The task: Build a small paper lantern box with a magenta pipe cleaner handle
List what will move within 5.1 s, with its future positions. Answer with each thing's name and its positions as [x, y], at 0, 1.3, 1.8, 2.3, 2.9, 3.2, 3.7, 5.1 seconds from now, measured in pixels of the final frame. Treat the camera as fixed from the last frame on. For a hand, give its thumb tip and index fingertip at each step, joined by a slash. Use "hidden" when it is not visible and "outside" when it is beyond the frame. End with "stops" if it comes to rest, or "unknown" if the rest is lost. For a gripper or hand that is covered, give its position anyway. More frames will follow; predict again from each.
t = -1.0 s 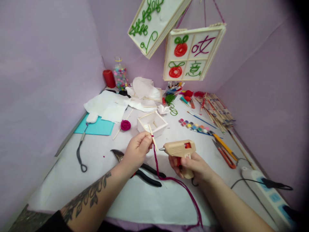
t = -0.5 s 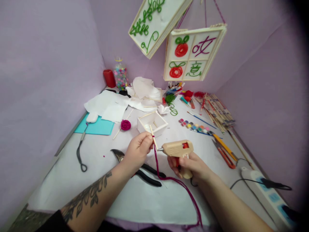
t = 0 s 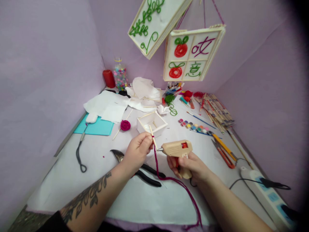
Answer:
beige hot glue gun: [179, 150] [207, 143] [205, 145] stops
wooden stick with magenta cord tied on: [153, 138] [159, 141] [169, 157] [171, 164] [169, 158] [173, 157] [193, 145] [181, 177]
left hand: [152, 136]/[152, 147] [157, 140]/[160, 146] [170, 155]/[170, 165] [172, 162]/[163, 169] [167, 154]/[155, 146] [164, 149]/[153, 144] [153, 142]/[134, 116] [150, 137]/[156, 128]
right hand: [178, 160]/[175, 167] [205, 145]/[206, 144] [182, 157]/[177, 151] [171, 165]/[167, 158] [171, 158]/[169, 159] [175, 156]/[169, 156] [193, 144]/[192, 147] [150, 127]/[148, 126]

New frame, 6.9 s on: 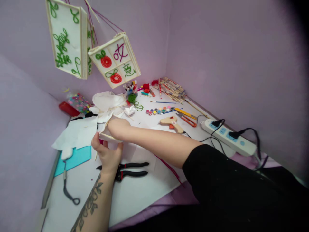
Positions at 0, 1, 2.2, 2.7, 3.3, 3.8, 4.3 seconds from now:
wooden stick with magenta cord tied on: hidden [161, 161] [157, 159] [157, 160] [157, 162] [135, 143] [137, 141]
small white paper lantern box: [106, 127] [105, 129] [110, 132] [111, 131] [113, 131] [122, 137] [125, 136]
left hand: [123, 142]/[97, 134] [119, 142]/[105, 140] [122, 143]/[107, 141] unknown

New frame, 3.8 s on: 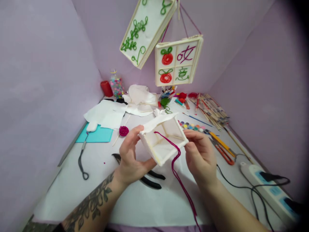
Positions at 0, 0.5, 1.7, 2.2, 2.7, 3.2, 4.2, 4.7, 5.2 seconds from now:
wooden stick with magenta cord tied on: [178, 153] [177, 151] hidden hidden [199, 188] [180, 156] [176, 156] [174, 156] [172, 157]
small white paper lantern box: [163, 139] [164, 139] [171, 138] [171, 138] [159, 132] [163, 138] [175, 147] [153, 127] [156, 132]
left hand: [162, 162]/[132, 136] [157, 160]/[132, 129] [161, 155]/[176, 156] [162, 156]/[176, 155] [157, 149]/[150, 132] unknown

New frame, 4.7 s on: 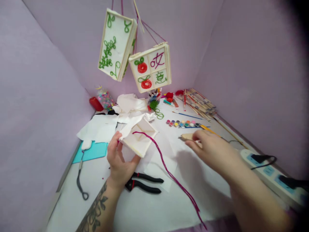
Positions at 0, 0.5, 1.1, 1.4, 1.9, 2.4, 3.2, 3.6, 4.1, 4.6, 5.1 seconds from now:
beige hot glue gun: [189, 137] [198, 135] [178, 162] [167, 159] stops
wooden stick with magenta cord tied on: [162, 159] [157, 162] [175, 185] [183, 188] [188, 189] stops
small white paper lantern box: [139, 135] [140, 140] [156, 154] [159, 160] [161, 160] [161, 161] [161, 160] stops
left hand: [141, 152]/[115, 141] [144, 159]/[110, 144] [155, 170]/[139, 143] [155, 172]/[144, 146] [157, 174]/[145, 147] [157, 174]/[144, 147] [157, 175]/[144, 147] [158, 174]/[144, 146] [157, 174]/[144, 147] [158, 175]/[144, 147] [157, 172]/[144, 147]
right hand: [187, 141]/[192, 143] [196, 144]/[202, 146] [185, 162]/[179, 158] [179, 156]/[175, 154] [176, 160]/[171, 155] [174, 159]/[171, 154] [174, 159]/[171, 154] [175, 159]/[172, 154] [176, 158]/[172, 154] [176, 159]/[172, 155] [178, 158]/[175, 157]

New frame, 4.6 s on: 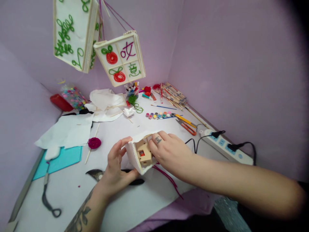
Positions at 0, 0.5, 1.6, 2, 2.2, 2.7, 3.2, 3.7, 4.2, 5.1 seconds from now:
beige hot glue gun: [144, 153] [145, 152] [146, 141] [146, 142] [145, 143] [148, 135] [152, 129] [154, 129] [161, 133] [174, 140]
wooden stick with magenta cord tied on: [166, 175] [165, 174] [161, 171] [164, 171] [164, 170] [150, 163] [140, 149] [141, 148] [138, 147] [149, 142]
small white paper lantern box: [140, 153] [139, 151] [137, 146] [139, 145] [139, 144] [133, 139] [123, 138] [124, 137] [127, 144] [137, 141]
left hand: [139, 168]/[119, 143] [137, 166]/[119, 143] [137, 162]/[121, 140] [137, 161]/[124, 140] [137, 161]/[124, 141] [133, 154]/[113, 130] [118, 141]/[105, 136] [123, 146]/[103, 138] [134, 168]/[90, 148] [135, 166]/[94, 148]
right hand: [153, 149]/[150, 146] [156, 148]/[153, 148] [152, 152]/[152, 152] [151, 152]/[153, 152] [150, 152]/[153, 151] [152, 146]/[151, 144] [140, 139]/[145, 133] [140, 142]/[144, 132] unknown

